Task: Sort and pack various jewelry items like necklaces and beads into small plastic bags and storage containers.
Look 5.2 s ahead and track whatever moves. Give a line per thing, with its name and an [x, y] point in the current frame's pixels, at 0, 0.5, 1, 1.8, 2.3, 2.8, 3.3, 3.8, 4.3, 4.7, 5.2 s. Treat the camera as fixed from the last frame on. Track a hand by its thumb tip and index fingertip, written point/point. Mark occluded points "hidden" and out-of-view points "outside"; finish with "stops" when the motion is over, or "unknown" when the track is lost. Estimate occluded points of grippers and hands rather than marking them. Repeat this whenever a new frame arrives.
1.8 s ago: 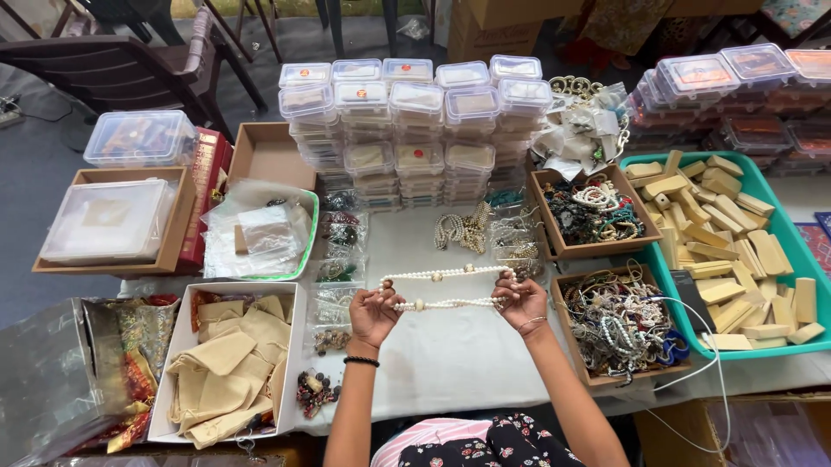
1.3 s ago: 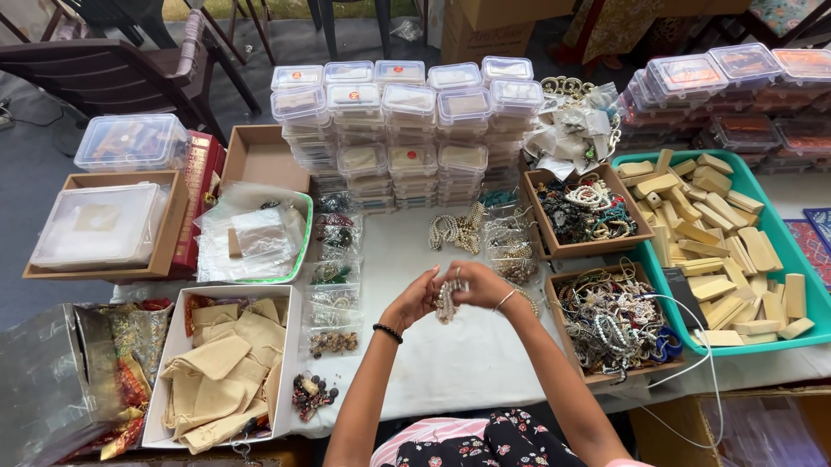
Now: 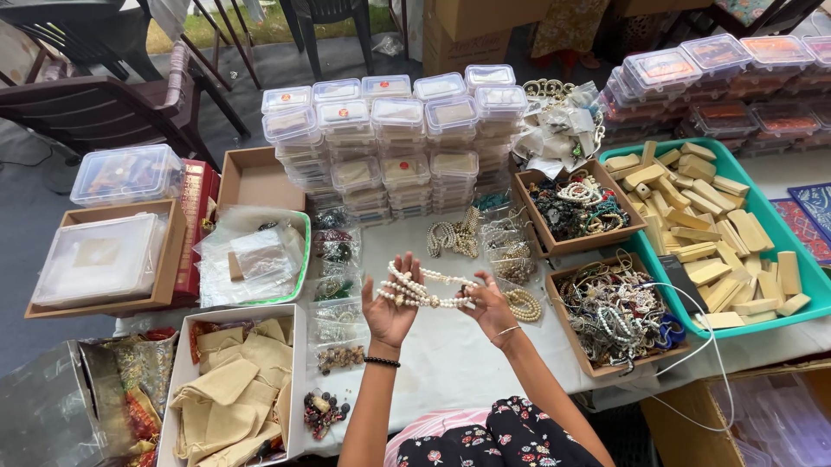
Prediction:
white pearl necklace with large accent beads: [423, 289] [441, 320] [446, 338] [443, 286] [441, 295] [439, 296] [441, 297] [444, 295] [444, 297] [445, 297] [464, 324]
small clear plastic bag: hidden hidden hidden hidden hidden hidden hidden [269, 239] [208, 220] [338, 246] [415, 299]
left hand: [369, 278]/[402, 258] [442, 320]/[451, 309] [448, 348]/[456, 343] [426, 350]/[424, 339] [399, 403]/[404, 392] [221, 278]/[204, 274] [297, 236]/[279, 240] [287, 240]/[289, 242] [202, 232]/[201, 230] [354, 270]/[354, 266] [431, 319]/[426, 321]
right hand: [467, 294]/[470, 279] [451, 314]/[431, 285] [453, 347]/[437, 326] [440, 301]/[430, 280] [445, 317]/[431, 312] [439, 318]/[426, 311] [438, 319]/[426, 308] [439, 316]/[431, 306] [438, 316]/[430, 307] [442, 320]/[430, 309] [467, 336]/[453, 317]

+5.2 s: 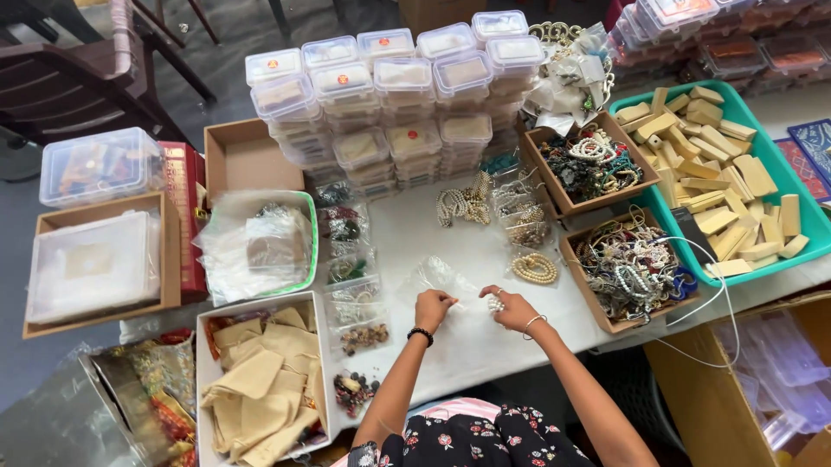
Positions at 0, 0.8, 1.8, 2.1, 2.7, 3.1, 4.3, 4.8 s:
white pearl necklace with large accent beads: [495, 304] hidden [494, 268] [497, 257] [483, 271] [467, 260] [494, 282] [480, 254]
small clear plastic bag: [439, 282] [442, 296] [471, 280] [448, 292] [441, 283] [430, 291] [476, 271] [459, 262]
left hand: [458, 301]/[452, 302] [464, 307]/[461, 302] [478, 278]/[471, 269] [469, 273]/[456, 263] [450, 278]/[446, 275] [444, 272]/[434, 266] [462, 265]/[464, 257] [470, 254]/[469, 247]
right hand: [500, 316]/[483, 297] [501, 325]/[466, 308] [504, 265]/[490, 247] [496, 255]/[487, 242] [483, 265]/[475, 251] [481, 254]/[472, 238] [495, 290]/[484, 285] [475, 255]/[480, 244]

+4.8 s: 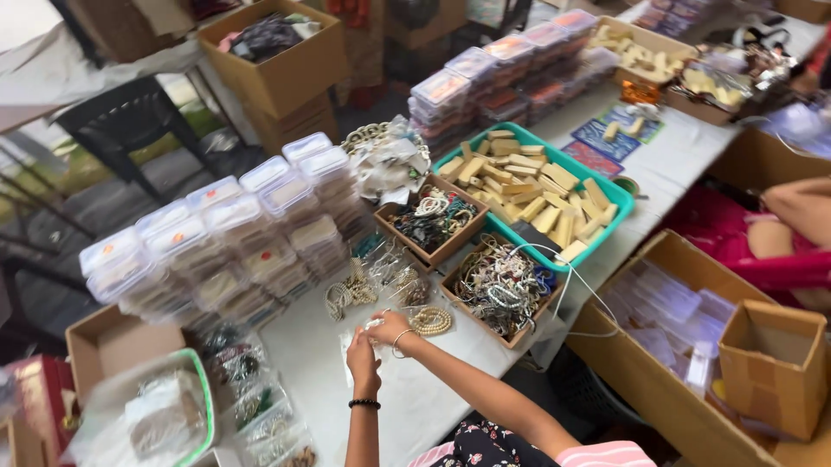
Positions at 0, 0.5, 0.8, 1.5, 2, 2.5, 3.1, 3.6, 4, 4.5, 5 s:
white pearl necklace with large accent beads: [374, 327] [372, 349] [372, 355] [366, 346] [369, 357] [371, 356] [372, 353] [362, 344] [355, 331] [325, 293] [372, 362]
small clear plastic bag: [356, 342] [367, 353] [357, 357] [366, 349] [369, 360] [371, 357] [372, 353] [363, 346] [354, 329] [323, 287] [367, 357]
left hand: [362, 331]/[362, 324] [356, 342]/[364, 335] [360, 351]/[363, 346] [341, 339]/[351, 334] [358, 357]/[365, 341] [362, 350]/[370, 345] [371, 369]/[379, 366] [338, 347]/[351, 355] [339, 338]/[344, 340] [290, 281]/[299, 284] [329, 338]/[332, 341]
right hand: [368, 330]/[372, 317] [384, 363]/[368, 356] [398, 369]/[367, 364] [391, 361]/[377, 340] [370, 353]/[371, 332] [376, 347]/[375, 339] [372, 342]/[379, 334] [375, 322]/[379, 315] [366, 305]/[370, 311] [345, 253]/[345, 249] [367, 312]/[368, 307]

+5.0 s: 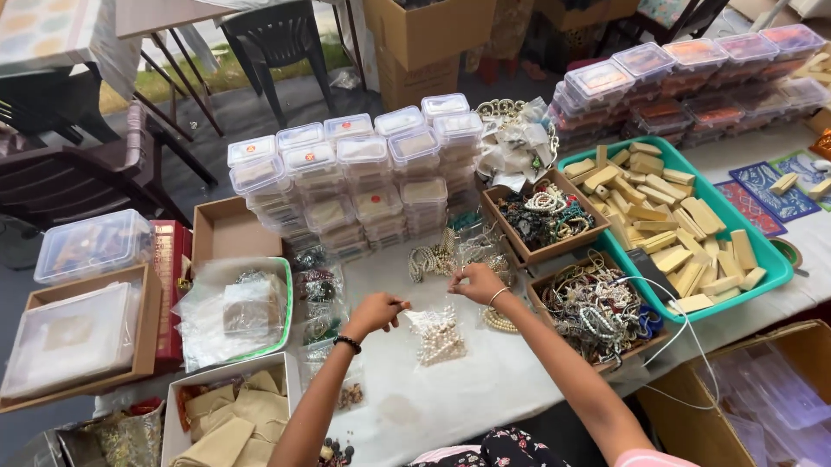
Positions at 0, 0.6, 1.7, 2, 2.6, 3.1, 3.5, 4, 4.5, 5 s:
white pearl necklace with large accent beads: [440, 341] [425, 312] [426, 324] [425, 325] [428, 325] [438, 320] [445, 307] [443, 313] [427, 313] [443, 337]
small clear plastic bag: [436, 335] [428, 320] [430, 337] [428, 338] [430, 337] [437, 323] [444, 310] [440, 313] [422, 311] [443, 337]
left hand: [406, 304]/[407, 308] [408, 353]/[417, 339] [407, 336]/[399, 328] [405, 337]/[399, 336] [415, 349]/[412, 350] [423, 347]/[421, 342] [425, 331]/[421, 324] [414, 325]/[402, 317] [410, 327]/[418, 326] [432, 336]/[439, 335]
right hand: [449, 292]/[451, 288] [459, 343]/[457, 338] [448, 320]/[448, 314] [446, 321]/[453, 315] [455, 339]/[457, 332] [467, 334]/[465, 327] [469, 326]/[473, 318] [462, 326]/[467, 325] [432, 370]/[425, 367] [451, 328]/[447, 304]

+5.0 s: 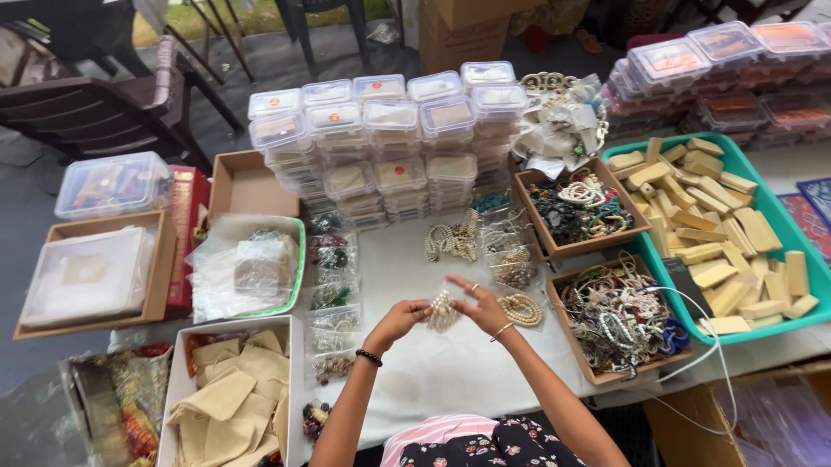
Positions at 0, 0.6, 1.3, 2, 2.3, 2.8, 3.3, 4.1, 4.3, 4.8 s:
white pearl necklace with large accent beads: [440, 311] [506, 335] [524, 302] [517, 307] stops
small clear plastic bag: [440, 311] [504, 329] [522, 296] [516, 301] stops
white and silver bead necklace: [440, 241] [440, 241] [440, 241] [439, 261] [431, 283] [414, 308] [407, 334] [454, 333] [455, 337] [484, 343]
small clear plastic bag: hidden hidden hidden hidden hidden hidden hidden [249, 265] [302, 263] [405, 312]
left hand: [431, 308]/[437, 308] [490, 306]/[494, 303] [512, 256]/[507, 255] [440, 249]/[440, 251] [435, 290]/[437, 274] [391, 287]/[409, 277] [393, 308]/[410, 307] [265, 272]/[242, 276] [321, 267]/[317, 266] [411, 326]/[422, 318]
right hand: [450, 303]/[449, 278] [518, 327]/[518, 319] [527, 290]/[530, 289] [498, 275]/[495, 258] [444, 283]/[444, 270] [452, 291]/[439, 288] [405, 335]/[395, 326] [462, 315]/[449, 308] [458, 325]/[452, 308] [489, 332]/[489, 316]

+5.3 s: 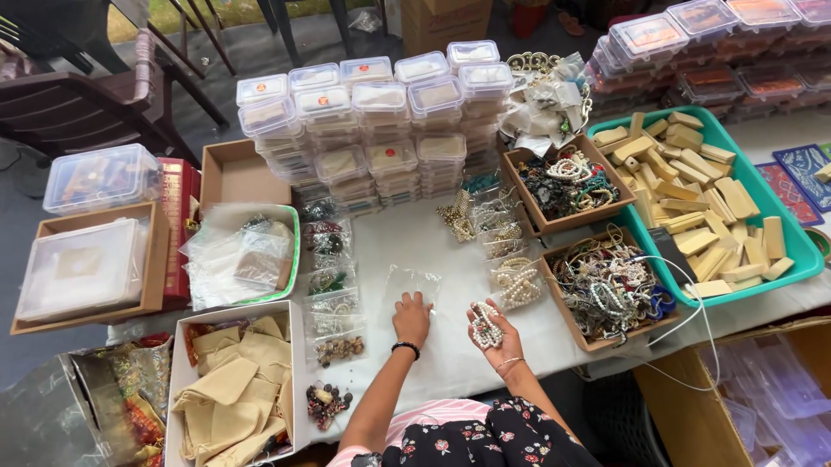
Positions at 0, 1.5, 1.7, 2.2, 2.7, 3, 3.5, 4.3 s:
white and silver bead necklace: [486, 326] [458, 324] [455, 316] [452, 308] [446, 296] [448, 283] [451, 263] [424, 241]
small clear plastic bag: [413, 288] [408, 291] [407, 299] [415, 304] [419, 295] [424, 273] [443, 263] [427, 254]
left hand: [429, 307]/[417, 294] [436, 318]/[427, 316] [433, 311]/[428, 311] [437, 300]/[435, 302] [434, 285]/[433, 287] [437, 281]/[434, 281] [446, 294]/[441, 293] [418, 281]/[418, 277]
right hand: [490, 315]/[488, 299] [458, 311]/[442, 304] [454, 304]/[443, 298] [448, 291]/[445, 298] [447, 306]/[456, 293] [446, 292]/[448, 274] [460, 273]/[469, 266] [459, 273]/[460, 270]

